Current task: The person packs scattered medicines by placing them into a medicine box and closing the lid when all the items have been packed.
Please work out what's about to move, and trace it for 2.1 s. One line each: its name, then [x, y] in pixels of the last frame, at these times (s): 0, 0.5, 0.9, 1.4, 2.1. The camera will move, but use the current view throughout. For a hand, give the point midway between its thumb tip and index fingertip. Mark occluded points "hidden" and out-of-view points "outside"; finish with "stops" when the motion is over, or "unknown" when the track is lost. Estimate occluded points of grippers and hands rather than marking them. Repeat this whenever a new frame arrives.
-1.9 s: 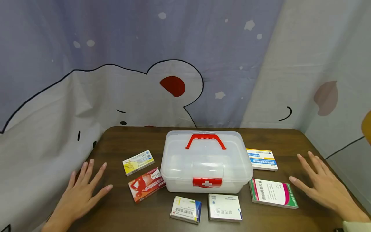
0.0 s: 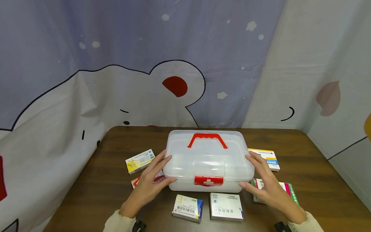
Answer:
left hand: [173, 168] [173, 167] [172, 167] [173, 167] [164, 146]
right hand: [242, 170] [242, 168] [242, 168] [242, 169] [251, 152]

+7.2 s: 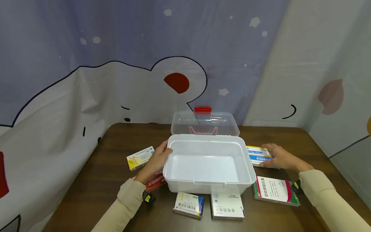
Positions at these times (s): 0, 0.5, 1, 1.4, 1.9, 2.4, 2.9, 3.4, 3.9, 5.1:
clear plastic first-aid box with red-handled lid: [209, 159] [209, 158] [209, 158] [209, 158] [209, 158] [209, 158] [209, 158] [209, 160] [209, 165] [210, 169]
white medicine carton with blue and orange stripes: [260, 156] [261, 157] [262, 158] [260, 151] [264, 143] [260, 138] [235, 141] [215, 143] [199, 151] [186, 158]
right hand: [259, 154] [262, 158] [263, 158] [261, 151] [267, 143] [261, 139] [237, 141] [217, 144] [201, 151] [190, 159]

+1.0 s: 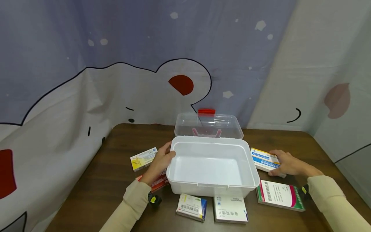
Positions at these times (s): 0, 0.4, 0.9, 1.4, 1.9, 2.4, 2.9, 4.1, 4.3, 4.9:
clear plastic first-aid box with red-handled lid: [213, 160] [213, 160] [212, 160] [213, 160] [212, 160] [213, 162] [212, 167] [214, 171] stops
white medicine carton with blue and orange stripes: [266, 161] [264, 154] [269, 146] [264, 141] [239, 143] [218, 146] [202, 152] [189, 160] [189, 161] [189, 164]
right hand: [266, 161] [265, 154] [271, 146] [266, 142] [241, 144] [220, 146] [205, 153] [193, 160] [193, 161] [193, 165]

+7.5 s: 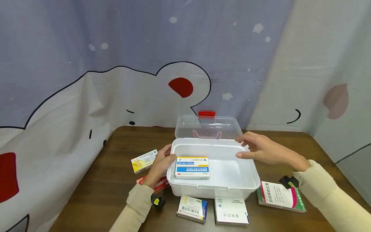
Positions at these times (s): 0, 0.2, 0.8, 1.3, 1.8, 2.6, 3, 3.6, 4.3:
white medicine carton with green and pink ends: [281, 197] [281, 197] [281, 197] [279, 195] [278, 195] [281, 188] [284, 180] [280, 164] [245, 154]
right hand: [236, 148] [250, 153] [277, 175] [279, 191] [277, 194] [281, 186] [285, 179] [281, 166] [246, 156]

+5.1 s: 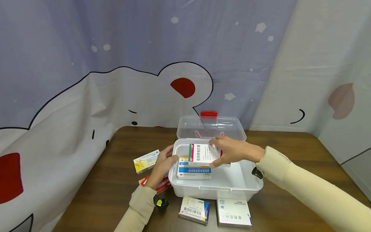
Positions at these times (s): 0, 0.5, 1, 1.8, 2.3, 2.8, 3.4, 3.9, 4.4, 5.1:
clear plastic first-aid box with red-handled lid: [216, 171] [217, 170] [217, 172] [217, 174] [217, 175] [217, 170] [216, 163] stops
white medicine carton with green and pink ends: [205, 155] [194, 159] [193, 160] [193, 164] stops
right hand: [209, 156] [196, 158] [196, 162] [196, 165] [197, 166] [203, 160] [239, 148] [248, 153] [246, 153] [250, 157]

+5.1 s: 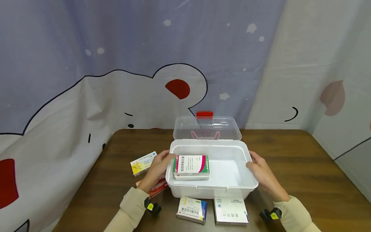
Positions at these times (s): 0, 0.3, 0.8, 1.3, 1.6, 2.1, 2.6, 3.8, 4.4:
small yellow and white medicine carton: [144, 163] [144, 163] [144, 163] [144, 163] [144, 163] [146, 163] [146, 162] [148, 158] [167, 153]
left hand: [174, 151] [167, 155] [159, 169] [157, 179] [154, 176] [144, 165] [144, 161] [145, 160] [165, 157]

